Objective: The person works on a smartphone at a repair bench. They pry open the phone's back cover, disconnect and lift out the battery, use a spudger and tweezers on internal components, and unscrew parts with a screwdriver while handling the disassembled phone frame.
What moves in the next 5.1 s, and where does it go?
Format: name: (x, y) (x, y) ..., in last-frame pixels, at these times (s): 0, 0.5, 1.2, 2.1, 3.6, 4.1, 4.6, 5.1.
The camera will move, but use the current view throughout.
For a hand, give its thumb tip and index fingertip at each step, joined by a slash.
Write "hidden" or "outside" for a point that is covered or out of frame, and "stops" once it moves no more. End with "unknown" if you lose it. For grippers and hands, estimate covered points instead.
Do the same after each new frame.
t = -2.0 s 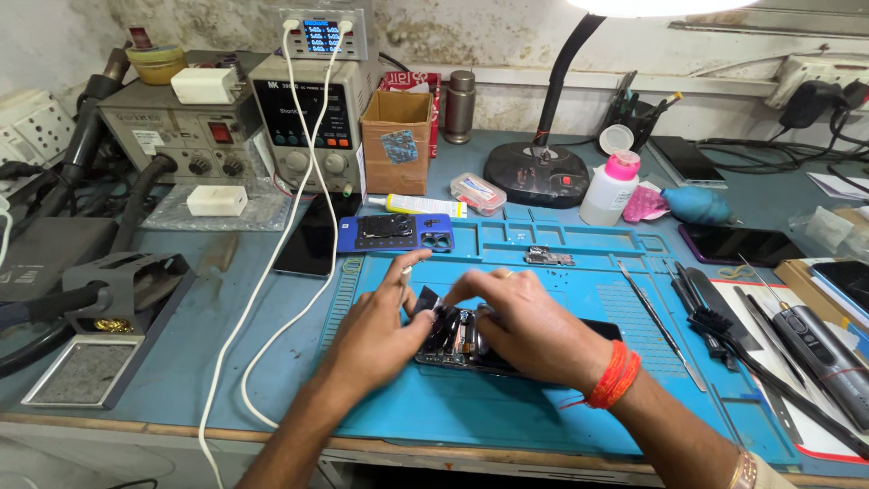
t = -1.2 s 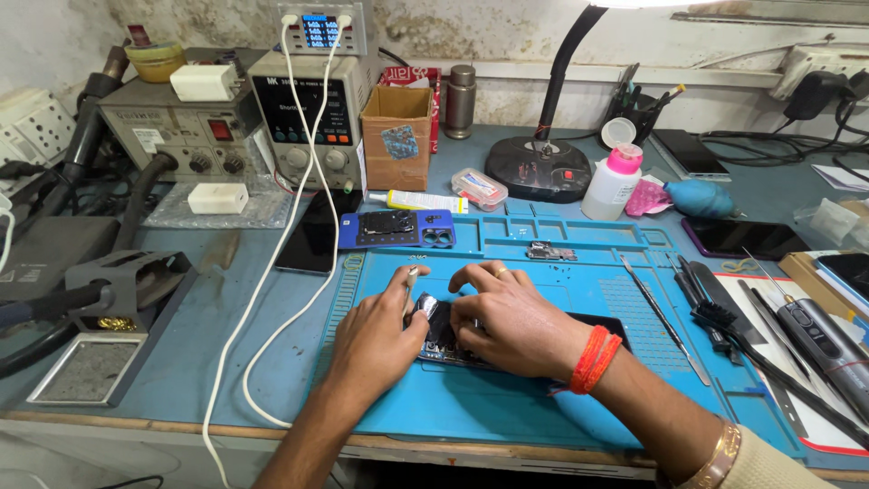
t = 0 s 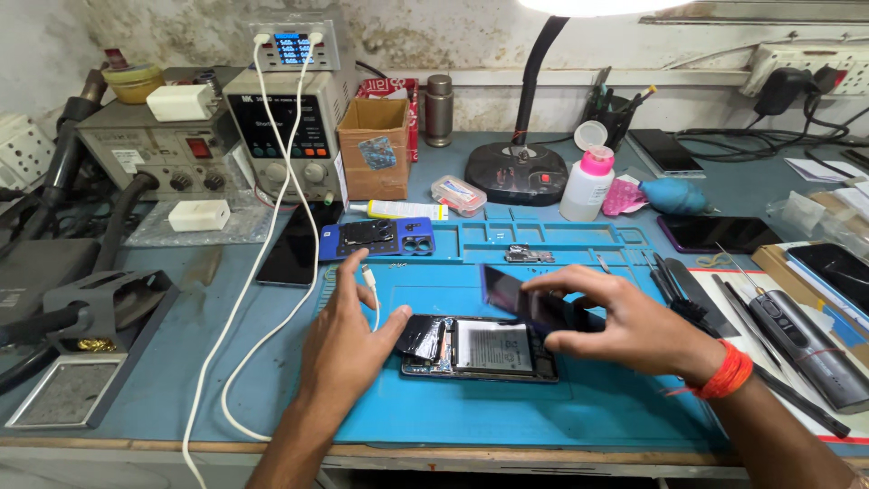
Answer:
blue-edged phone screen frame: (540, 304) (583, 258) (537, 242) (595, 244) (573, 259) stops
metal spudger: (606, 269) (606, 269) (606, 269) (606, 269) (648, 329) (692, 333) (689, 327) (684, 318)
left hand: (404, 314)/(360, 250) (462, 260)/(418, 202) (518, 222)/(524, 216) (498, 196)/(499, 195) (509, 207)/(501, 191) (511, 206)/(502, 189) (515, 202)/(506, 182) (470, 312)/(456, 263)
right hand: (552, 344)/(530, 291) (610, 234)/(542, 240) (569, 211)/(506, 224) (615, 233)/(602, 224) (618, 285)/(620, 266) (651, 293)/(655, 266) (621, 288)/(620, 261) (518, 391)/(506, 324)

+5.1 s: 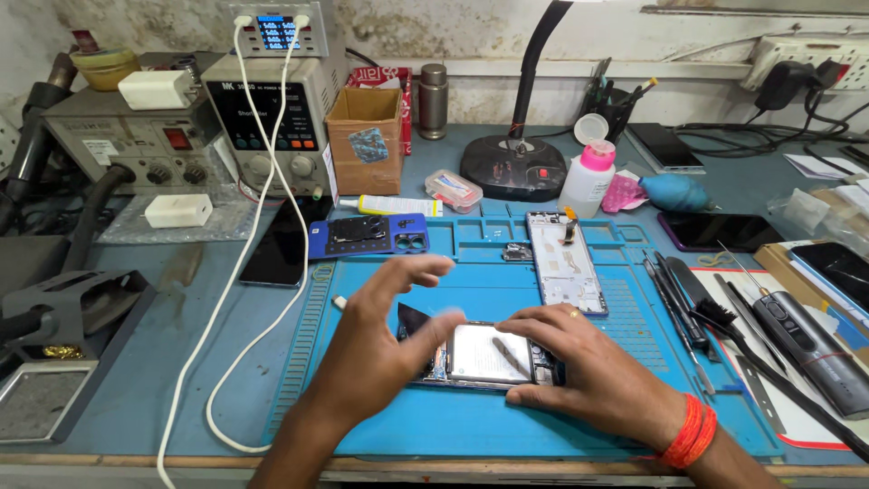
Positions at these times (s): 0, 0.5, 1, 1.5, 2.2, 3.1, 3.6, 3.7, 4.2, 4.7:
opened smartphone body: (478, 356) (509, 386) (515, 394) (514, 394) (516, 394) (512, 390) (514, 389) (516, 389) stops
silver phone battery: (490, 353) (535, 388) stops
metal spudger: (679, 326) (679, 326) (693, 346) (704, 323) (674, 327) (675, 390) (586, 446) (582, 441) (682, 486) (582, 430)
left hand: (459, 323)/(444, 270) (475, 437)/(477, 365) (476, 451)/(477, 373) (481, 451)/(475, 353) (479, 450)/(479, 359) (477, 442)/(477, 357) (479, 440)/(477, 361) stops
right hand: (509, 402)/(497, 331) (656, 337)/(664, 325) (695, 349)/(708, 344) (708, 340)/(729, 344) (646, 376)/(633, 338) (601, 428)/(588, 406) (598, 484)/(598, 465) (595, 488)/(598, 474) (632, 462)/(603, 437) (590, 479)/(595, 465)

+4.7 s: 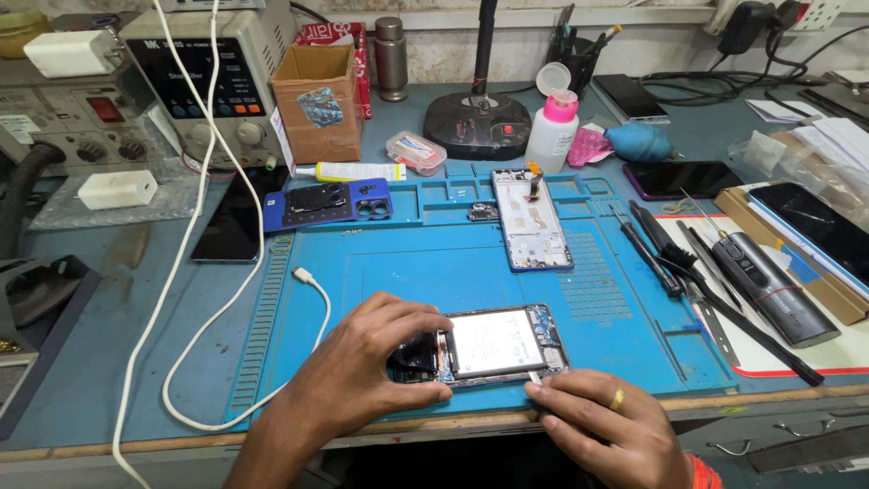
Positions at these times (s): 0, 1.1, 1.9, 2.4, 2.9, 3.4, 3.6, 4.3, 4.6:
silver phone battery: (496, 341) (497, 339) (495, 323) (497, 320) (504, 313) (511, 301) (511, 296) (517, 271) (518, 253)
metal spudger: (540, 384) (604, 450) (603, 346) (621, 312) (637, 313) (687, 267) (633, 233) (566, 222) (563, 220)
left hand: (442, 402)/(440, 329) (443, 401)/(448, 335) (450, 401)/(452, 306) (451, 399)/(454, 309) (471, 323)/(480, 309) (476, 299)/(480, 286) (478, 292)/(479, 278) (473, 312)/(463, 226) (497, 262)/(483, 217)
right hand: (551, 431)/(555, 416) (556, 408)/(540, 387) (533, 352)/(531, 335) (538, 340)/(537, 323) (548, 339)/(545, 325) (620, 282)/(585, 279) (592, 266)/(572, 254) (552, 261)/(547, 282) (557, 262)/(540, 275)

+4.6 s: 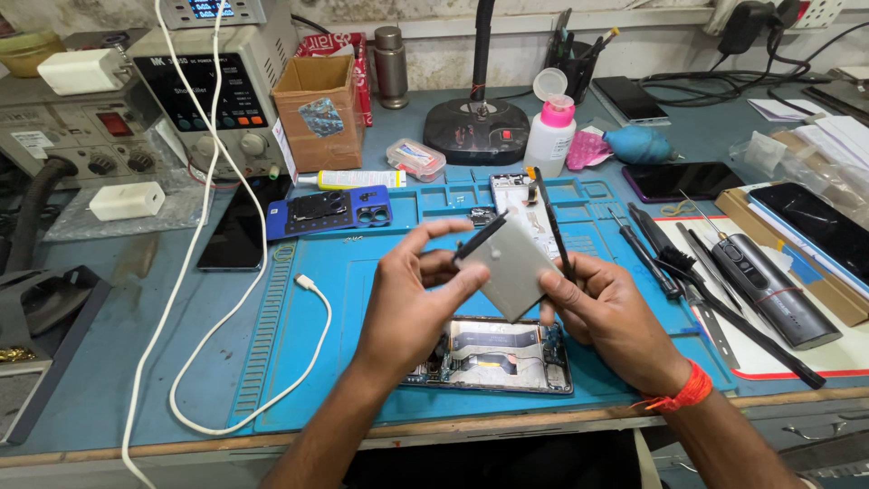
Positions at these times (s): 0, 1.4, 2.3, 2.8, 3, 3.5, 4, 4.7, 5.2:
silver phone battery: (509, 265) (521, 281) (434, 174) (422, 210) (429, 211) (437, 214) stops
metal spudger: (555, 231) (571, 243) (593, 235) (589, 237) (588, 236) (586, 235) (587, 236) (551, 268) (650, 244)
left hand: (489, 274)/(475, 228) (509, 282)/(518, 260) (422, 172)/(420, 148) (414, 203)/(393, 160) (413, 205)/(391, 156) (427, 225)/(431, 161) (515, 369)/(518, 271) (442, 396)/(444, 331) (426, 406)/(439, 325)
right hand: (550, 273)/(534, 286) (555, 291)/(531, 284) (582, 259)/(556, 274) (579, 261)/(556, 279) (578, 263)/(557, 279) (576, 264)/(556, 281) (584, 259)/(552, 268) (535, 296)/(529, 303) (647, 257)/(640, 211)

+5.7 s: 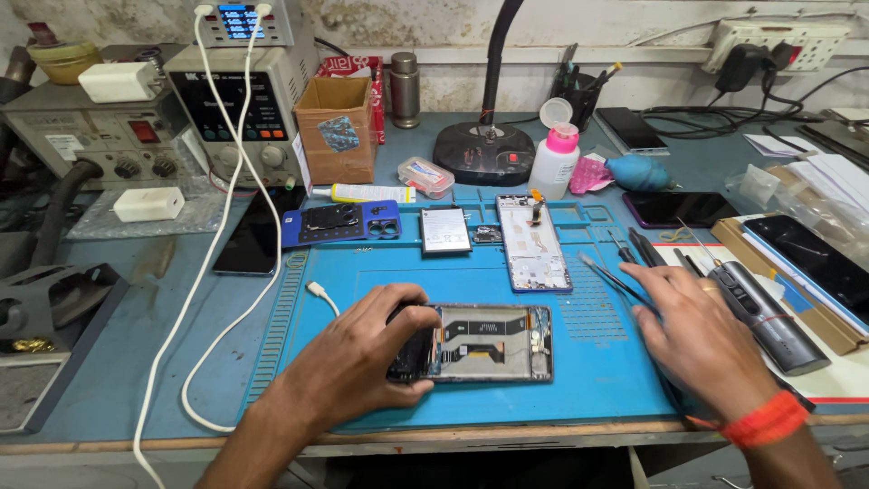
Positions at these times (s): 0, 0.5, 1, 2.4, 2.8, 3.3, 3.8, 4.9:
opened smartphone body: (471, 342) (480, 307) (465, 266) (456, 288) (453, 289) (456, 279) stops
metal spudger: (627, 289) (593, 318) stops
left hand: (426, 391)/(432, 321) (427, 332)/(435, 269) (452, 219)/(439, 154) (460, 203)/(487, 175) (457, 203)/(484, 177) (454, 201)/(481, 177) (459, 204)/(482, 179) (475, 235)/(477, 190)
right hand: (630, 310)/(625, 261) (526, 292)/(512, 289) (508, 279)/(488, 277) (446, 268)/(444, 265) (446, 262)/(440, 261) (480, 266)/(466, 271) (493, 268)/(478, 272) (473, 369)/(468, 373)

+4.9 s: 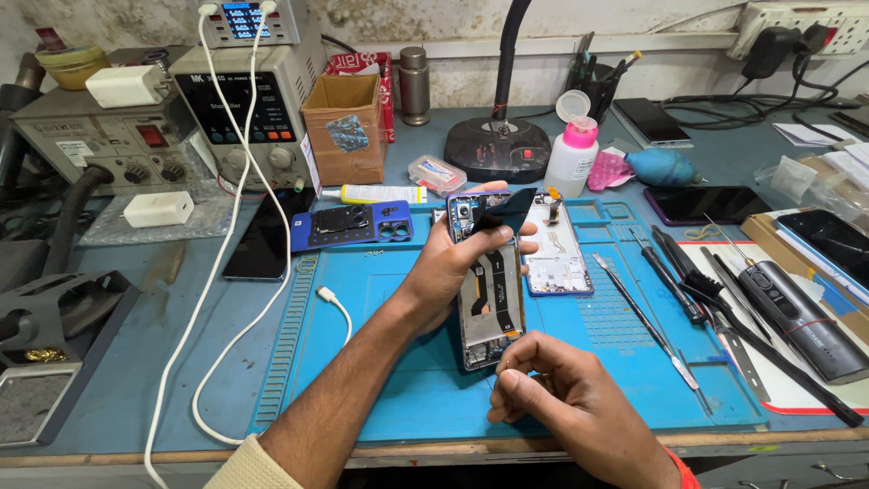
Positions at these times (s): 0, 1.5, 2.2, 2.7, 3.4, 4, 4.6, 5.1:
opened smartphone body: (487, 280) (498, 287) (508, 286) (508, 285) (509, 285) (512, 280) (505, 281) (508, 274)
left hand: (505, 231)/(504, 183) (497, 213)/(527, 224) (517, 229)/(535, 245) (522, 233)/(541, 241) (520, 226)/(543, 241) (502, 220)/(546, 197) (525, 236)/(541, 227) (525, 242)/(542, 215)
right hand: (507, 378)/(501, 382) (521, 271)/(512, 244) (524, 263)/(533, 247) (526, 260)/(532, 249) (527, 255)/(533, 245) (535, 258)/(545, 248) (588, 271)/(589, 253) (743, 288)/(752, 267)

